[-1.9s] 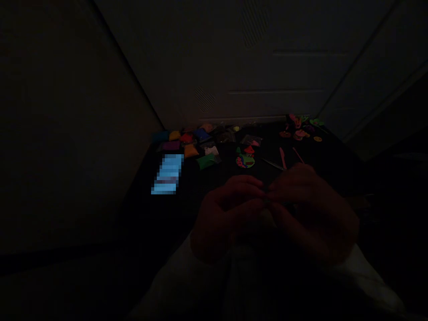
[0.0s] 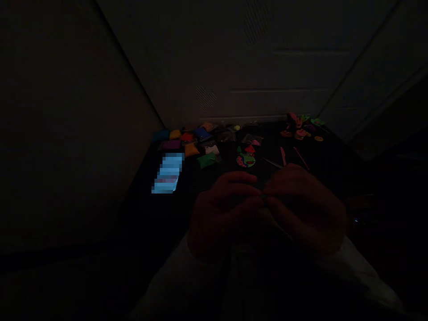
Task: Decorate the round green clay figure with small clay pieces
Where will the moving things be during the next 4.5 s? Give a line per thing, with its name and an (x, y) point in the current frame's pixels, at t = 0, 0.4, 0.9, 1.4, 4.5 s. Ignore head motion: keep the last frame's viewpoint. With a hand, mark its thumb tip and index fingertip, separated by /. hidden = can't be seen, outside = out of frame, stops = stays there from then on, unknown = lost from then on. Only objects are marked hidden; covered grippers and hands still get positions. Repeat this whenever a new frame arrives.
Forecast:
left hand: (259, 201)/(261, 198) (257, 202)/(261, 197) (256, 198)/(258, 197) (252, 190)/(255, 186) unknown
right hand: (268, 205)/(267, 193) (271, 202)/(268, 195) (269, 205)/(269, 191) (268, 193)/(266, 186) (274, 153)/(274, 155)

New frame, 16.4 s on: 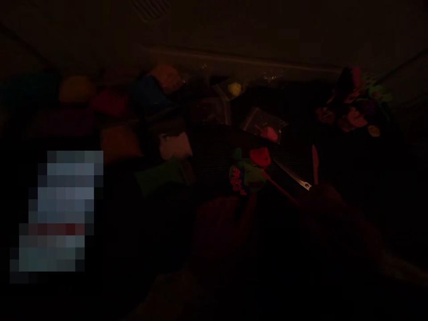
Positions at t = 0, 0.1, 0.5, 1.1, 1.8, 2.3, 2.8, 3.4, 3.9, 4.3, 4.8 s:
thin pink sculpting stick: hidden (289, 198) (310, 198) (297, 182) (293, 179) (294, 181) (304, 189) (288, 201) stops

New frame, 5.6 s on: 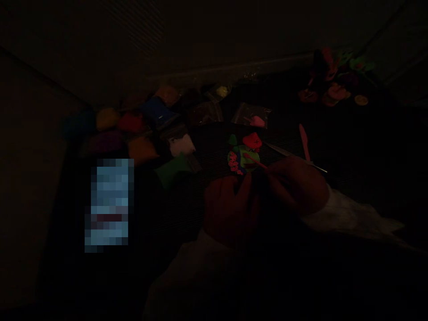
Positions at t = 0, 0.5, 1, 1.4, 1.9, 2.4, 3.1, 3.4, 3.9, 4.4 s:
right hand: (272, 181)/(265, 175) (272, 182)/(265, 175) (275, 183)/(272, 176) (273, 182)/(268, 174) (272, 180)/(267, 174) (272, 180)/(267, 173) (273, 181)/(267, 173) (272, 179)/(267, 173) (271, 180)/(267, 173) (271, 176)/(267, 167)

